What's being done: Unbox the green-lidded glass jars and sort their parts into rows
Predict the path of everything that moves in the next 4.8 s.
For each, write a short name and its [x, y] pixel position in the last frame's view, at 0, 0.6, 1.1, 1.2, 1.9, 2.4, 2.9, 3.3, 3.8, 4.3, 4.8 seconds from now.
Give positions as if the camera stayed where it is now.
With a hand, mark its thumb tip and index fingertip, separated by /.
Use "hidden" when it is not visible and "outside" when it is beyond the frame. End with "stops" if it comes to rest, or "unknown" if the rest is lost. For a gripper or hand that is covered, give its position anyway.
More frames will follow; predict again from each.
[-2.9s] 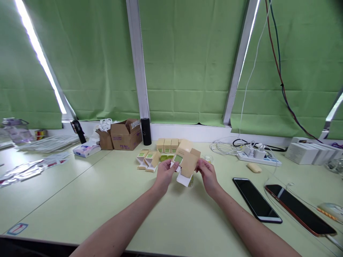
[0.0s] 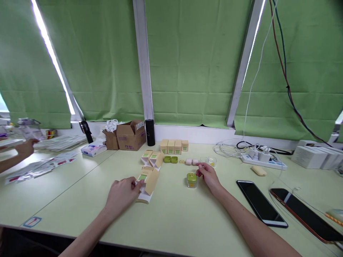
clear glass jar: [192, 183] [192, 183] [194, 182] [193, 182] [189, 171] [193, 168] stops
green jar lid: [192, 176] [192, 176] [193, 176] [193, 176] [189, 166] [193, 165] [195, 163] [194, 163] [192, 165] stops
left hand: [143, 180]/[135, 192] [147, 173]/[140, 179] [195, 182]/[195, 170] [194, 182]/[196, 171] [190, 166]/[188, 163] [185, 164]/[188, 162] [187, 168]/[191, 161] [187, 166]/[189, 162] [187, 164]/[187, 161] [185, 165]/[187, 161] [184, 166]/[185, 166]
right hand: [198, 163]/[195, 166] [197, 164]/[196, 166] [198, 165]/[196, 165] [198, 165]/[196, 165] [192, 167]/[191, 166] [199, 163]/[193, 167] [200, 161]/[193, 167] [200, 163]/[194, 165] [192, 168]/[195, 160] [191, 172]/[196, 158] [191, 174]/[193, 160]

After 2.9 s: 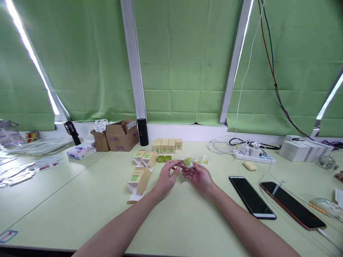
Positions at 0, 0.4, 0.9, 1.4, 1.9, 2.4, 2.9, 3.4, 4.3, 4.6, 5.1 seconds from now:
clear glass jar: [188, 166] [187, 166] [186, 166] [186, 166] [185, 167] [185, 169] [185, 169] [184, 169] [184, 165] [185, 163] [207, 162]
green jar lid: [188, 162] [186, 162] [184, 164] [182, 165] [182, 166] [182, 168] [182, 169] [182, 169] [175, 161] stops
left hand: [180, 167]/[183, 160] [180, 165]/[182, 161] [179, 163]/[180, 160] [178, 164]/[180, 160] [177, 165]/[177, 165] [178, 168]/[180, 169] [178, 168]/[181, 169] [177, 168]/[180, 169] [170, 159]/[170, 161] stops
right hand: [193, 160]/[186, 166] [192, 161]/[187, 164] [185, 167]/[188, 159] [184, 171]/[189, 157] [184, 174]/[186, 159] [185, 175]/[182, 161] [184, 174]/[183, 160] [183, 175]/[183, 160] [187, 172]/[188, 156] [189, 169]/[187, 161] [210, 165]/[209, 157]

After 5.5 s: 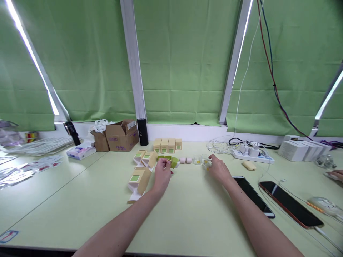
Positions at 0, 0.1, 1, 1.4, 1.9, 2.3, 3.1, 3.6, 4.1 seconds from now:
green jar lid: [174, 163] [174, 163] [174, 164] [176, 165] [178, 169] [183, 164] [183, 165] [181, 167] [181, 168]
white inner cup: hidden hidden [179, 164] [180, 166] [182, 170] [187, 164] [187, 167] stops
left hand: [171, 159]/[169, 163] [172, 159]/[169, 163] [173, 159]/[170, 164] [175, 162]/[172, 166] [178, 165]/[175, 169] [176, 160]/[174, 168] [181, 165]/[179, 161] [184, 167]/[185, 161] [183, 167]/[184, 162]
right hand: [213, 168]/[210, 159] [214, 168]/[210, 159] [208, 163]/[202, 152] [189, 169]/[181, 163] [188, 171]/[179, 168] [187, 168]/[186, 162] [186, 169]/[187, 163] [188, 171]/[184, 164] [186, 170]/[182, 163]

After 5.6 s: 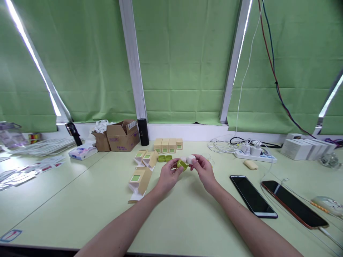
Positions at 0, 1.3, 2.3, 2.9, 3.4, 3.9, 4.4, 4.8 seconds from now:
left hand: [184, 167]/[182, 161] [178, 162]/[175, 156] [178, 162]/[175, 157] [178, 163]/[175, 157] [179, 164]/[176, 158] [182, 166]/[175, 160] [184, 167]/[180, 166] [183, 165]/[178, 163]
right hand: [192, 159]/[191, 158] [190, 163]/[192, 157] [195, 165]/[190, 160] [194, 166]/[190, 164] [195, 168]/[190, 160] [187, 167]/[185, 158] [186, 169]/[186, 160] [186, 171]/[187, 160]

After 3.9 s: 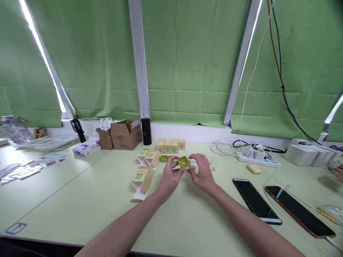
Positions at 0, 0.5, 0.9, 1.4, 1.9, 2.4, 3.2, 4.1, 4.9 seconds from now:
green jar lid: [183, 162] [187, 165] [188, 165] [189, 167] stops
left hand: [186, 167]/[179, 160] [189, 169]/[184, 167] [187, 166]/[182, 164] [186, 166]/[183, 167] [187, 168]/[184, 166] [186, 169]/[186, 166] [185, 169]/[185, 169] [186, 170]/[185, 170] [188, 170]/[186, 167]
right hand: [190, 168]/[189, 159] [190, 170]/[191, 161] [190, 172]/[191, 162] [189, 173]/[191, 162] [189, 173]/[190, 162] [189, 173]/[189, 163] [189, 174]/[187, 163] [189, 176]/[187, 164] [189, 171]/[186, 162]

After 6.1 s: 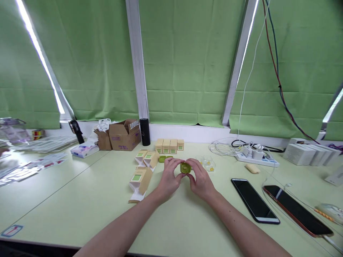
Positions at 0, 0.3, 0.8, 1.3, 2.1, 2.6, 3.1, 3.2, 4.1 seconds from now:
green jar lid: [185, 168] [184, 168] [186, 170] [186, 170] [186, 170] [185, 169] [185, 169] [185, 169] [170, 155]
left hand: [183, 172]/[186, 162] [183, 173]/[186, 163] [185, 175]/[188, 165] [185, 174]/[188, 165] [184, 173]/[188, 164] [183, 172]/[187, 163] [182, 172]/[187, 163] [182, 172]/[187, 163] [172, 159]/[167, 151]
right hand: [190, 173]/[184, 161] [191, 170]/[185, 165] [192, 170]/[186, 171] [192, 169]/[188, 172] [192, 169]/[188, 173] [191, 170]/[187, 174] [191, 170]/[187, 174] [191, 170]/[187, 174] [189, 168]/[187, 171]

